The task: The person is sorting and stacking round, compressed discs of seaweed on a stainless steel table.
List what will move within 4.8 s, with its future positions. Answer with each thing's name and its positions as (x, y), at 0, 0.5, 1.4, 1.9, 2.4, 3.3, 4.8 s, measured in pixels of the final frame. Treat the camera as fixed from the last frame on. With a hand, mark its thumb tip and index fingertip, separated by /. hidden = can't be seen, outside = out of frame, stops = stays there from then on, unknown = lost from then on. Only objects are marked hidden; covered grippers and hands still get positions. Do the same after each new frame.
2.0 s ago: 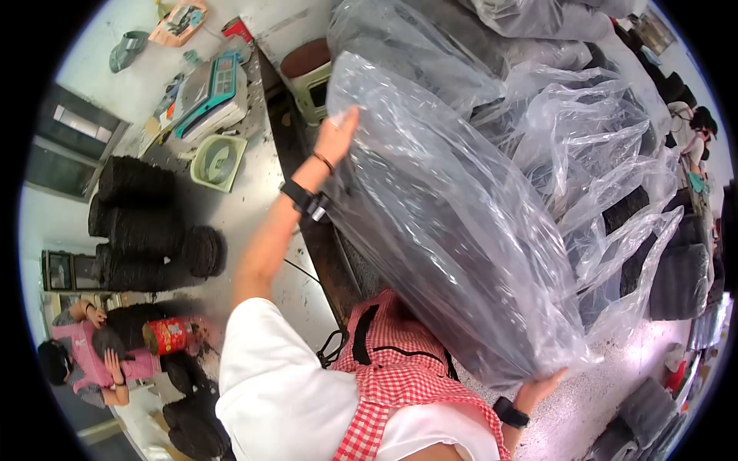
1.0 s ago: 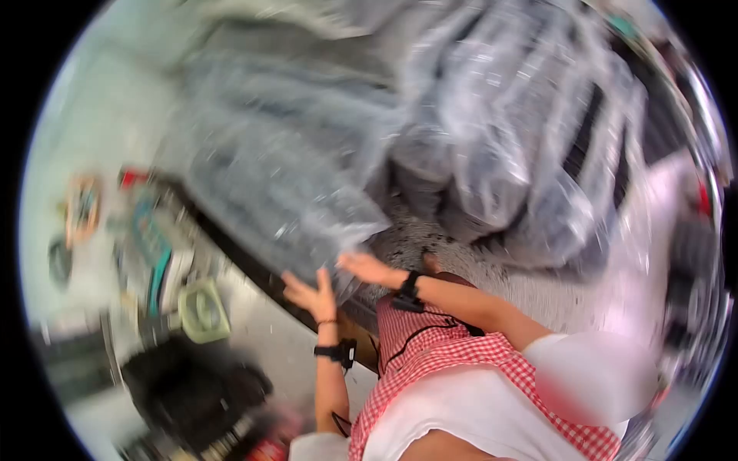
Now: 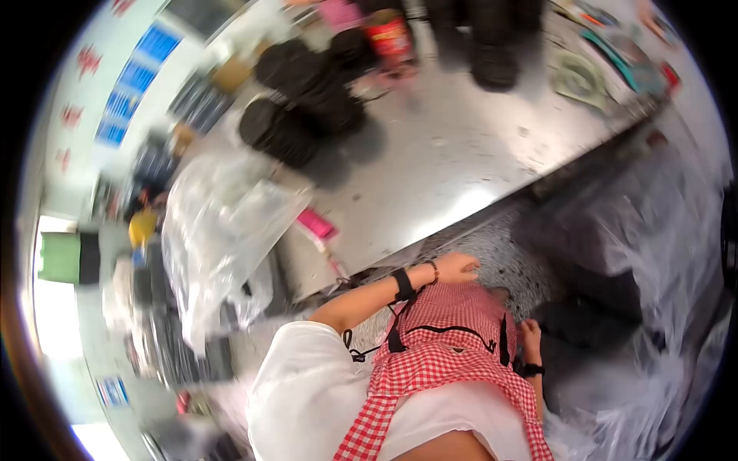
pink hand brush: (321, 230) (305, 235) (315, 225) stops
short stack of seaweed discs: (495, 67) (495, 67) (464, 83) (480, 122) (522, 98) stops
round metal ring mold: (577, 78) (577, 78) (577, 78) (577, 78) (582, 75) (564, 32) (580, 30)
tall stack of seaweed discs: hidden hidden (315, 96) (315, 96) (315, 96) (315, 96) (394, 120)
left hand: (476, 275)/(478, 263) (311, 265)/(306, 251) (463, 107)/(462, 104) (496, 141)/(489, 126) (476, 59)/(474, 57) (468, 55)/(466, 56) (392, 47)/(383, 44)
right hand: (522, 320)/(522, 317) (449, 261)/(453, 257) (478, 90)/(478, 82) (548, 66)/(554, 57) (583, 68)/(579, 63) (564, 23)/(562, 21) (488, 63)/(485, 68)

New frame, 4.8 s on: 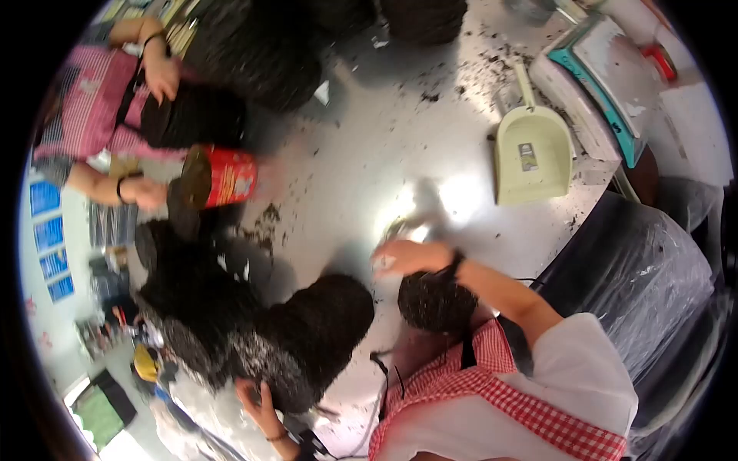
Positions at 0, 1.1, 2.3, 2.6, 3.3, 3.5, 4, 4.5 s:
short stack of seaweed discs: (437, 300) (404, 350) (410, 335) stops
tall stack of seaweed discs: (302, 340) (324, 402) (330, 430) (338, 418) (344, 415) (343, 419) (352, 404) (339, 428)
medium stack of seaweed discs: hidden hidden (324, 399) (322, 413) (288, 405) stops
round dark seaweed disc: hidden hidden hidden hidden hidden (345, 407) (371, 392) (383, 399)
left hand: (262, 384)/(251, 380) (318, 434)/(288, 424) (314, 428)/(308, 420) (315, 426)/(298, 426) (342, 404)/(326, 400) (331, 409)/(327, 402) (335, 406)/(321, 402) (334, 411)/(323, 410)
right hand: (379, 273)/(377, 261) (405, 343)/(422, 329) (335, 451)/(322, 442) (379, 415)/(351, 404) (386, 418)/(359, 412) (383, 419)/(361, 413) (397, 386)/(404, 371) (381, 430)/(363, 426)

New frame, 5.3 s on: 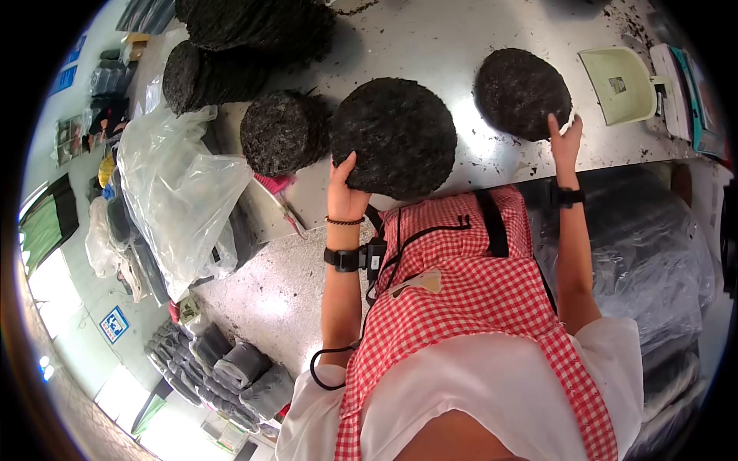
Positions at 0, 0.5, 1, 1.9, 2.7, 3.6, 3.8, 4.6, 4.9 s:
tall stack of seaweed discs: (393, 137) (395, 143) (406, 138) (400, 153) (410, 134) (387, 147) (404, 144) (390, 147) (418, 144)
left hand: (352, 154)/(346, 135) (400, 177)/(381, 141) (363, 168)/(358, 150) (357, 165)/(359, 150) (382, 147)/(347, 147) (337, 185)/(347, 160) (355, 184)/(360, 152) (347, 191)/(353, 157) (414, 180)/(370, 143)
right hand: (552, 112)/(572, 109) (433, 185)/(426, 147) (536, 119)/(555, 102) (504, 131)/(510, 99) (515, 125)/(517, 112) (554, 95)/(554, 97) (494, 129)/(508, 100) (536, 96)/(553, 83) (418, 205)/(429, 155)

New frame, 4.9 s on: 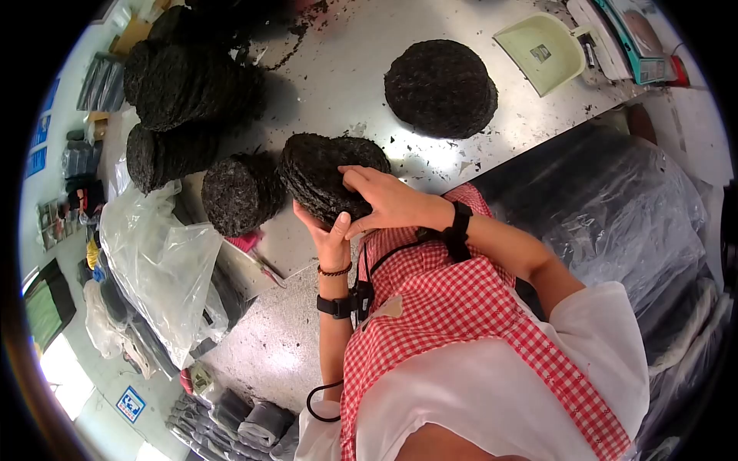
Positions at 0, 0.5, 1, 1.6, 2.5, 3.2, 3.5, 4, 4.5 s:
tall stack of seaweed discs: (332, 179) (314, 187) (324, 179) (322, 179) (328, 177) (323, 177) (341, 174) stops
round dark seaweed disc: (334, 173) (411, 95) (441, 89) hidden hidden hidden hidden hidden hidden
round dark seaweed disc: hidden hidden hidden hidden hidden hidden hidden (339, 171) (364, 117)
left hand: (345, 211)/(303, 187) (289, 240)/(289, 207) (324, 226)/(294, 192) (326, 223)/(298, 188) (349, 223)/(306, 184) (313, 228)/(299, 192) (346, 205)/(313, 177) (297, 207)/(297, 190) (316, 209)/(343, 163)
right hand: (352, 232)/(352, 184) (458, 87)/(460, 81) (339, 220)/(329, 180) (352, 235)/(342, 172) (348, 245)/(345, 186) (378, 175)/(377, 132) (362, 211)/(357, 170) (416, 133)/(401, 110) (409, 137)/(401, 127)

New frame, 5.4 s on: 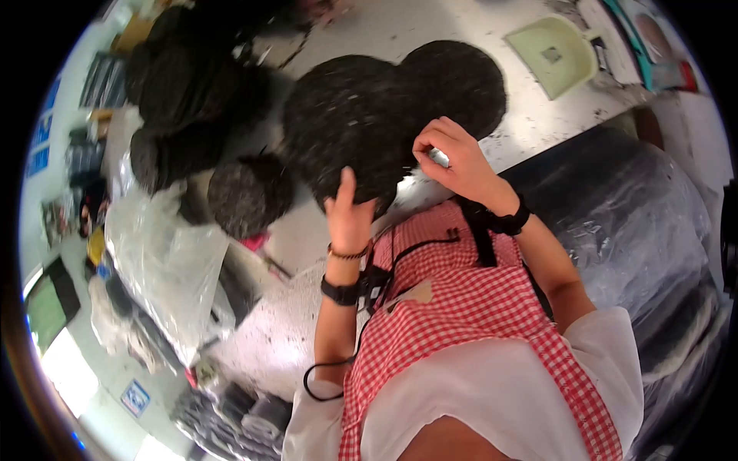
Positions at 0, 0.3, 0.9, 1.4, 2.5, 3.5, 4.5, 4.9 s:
pale green plastic dustpan: (552, 55) (554, 51) (545, 74) (552, 75) stops
tall stack of seaweed discs: (346, 179) (346, 179) (351, 183) (337, 174) (335, 180) (336, 175) (356, 153) (337, 178)
round dark seaweed disc: (352, 129) (435, 78) (445, 86) (445, 86) hidden hidden hidden hidden
left hand: (354, 175)/(351, 157) (426, 118)/(436, 79) (321, 194)/(316, 199) (308, 199)/(319, 188) (306, 234)/(310, 201) (306, 235)/(307, 199) (323, 218)/(325, 181) (315, 235)/(315, 200)
right hand: (431, 148)/(430, 142) (555, 90)/(557, 86) (544, 127)/(550, 112) (368, 211)/(366, 166) (500, 102)/(497, 95) (519, 55)/(518, 59) (410, 165)/(407, 120) (415, 167)/(412, 143)

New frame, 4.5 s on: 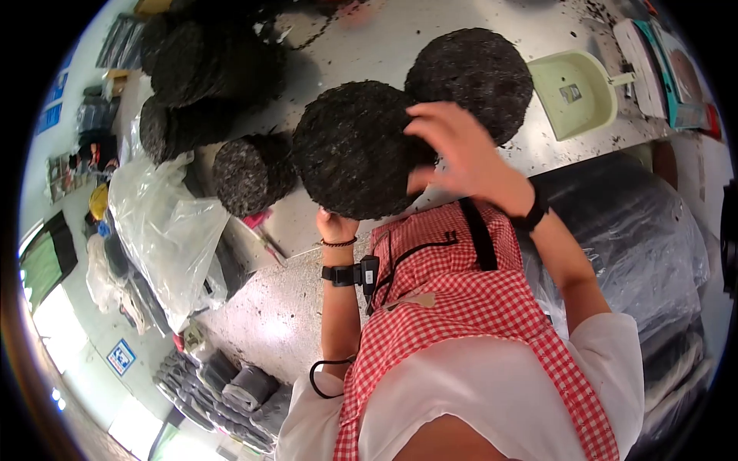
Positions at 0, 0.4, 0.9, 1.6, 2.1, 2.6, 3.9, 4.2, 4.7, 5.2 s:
tall stack of seaweed discs: (363, 150) (344, 170) (341, 171) (343, 173) (344, 176) (349, 181) (349, 181) (349, 180) (342, 188) (344, 180)
round dark seaweed disc: hidden hidden hidden (344, 169) (418, 109) (477, 98) hidden hidden hidden hidden
round dark seaweed disc: hidden hidden hidden hidden hidden hidden (446, 84) (485, 80) (485, 80) hidden
left hand: (323, 210)/(329, 172) (313, 226)/(318, 190) (320, 227)/(318, 188) (307, 234)/(320, 192) (308, 234)/(319, 190) (322, 236)/(329, 189) (301, 235)/(312, 194) (305, 233)/(315, 193) (318, 232)/(326, 189) (306, 238)/(314, 197)
right hand: (415, 173)/(418, 127) (419, 177)/(420, 152) (348, 252)/(351, 199) (444, 152)/(459, 119) (460, 147)/(478, 121) (372, 261)/(377, 205) (487, 136)/(496, 122) (500, 134)/(514, 117) (387, 237)/(374, 200) (444, 151)/(462, 116)

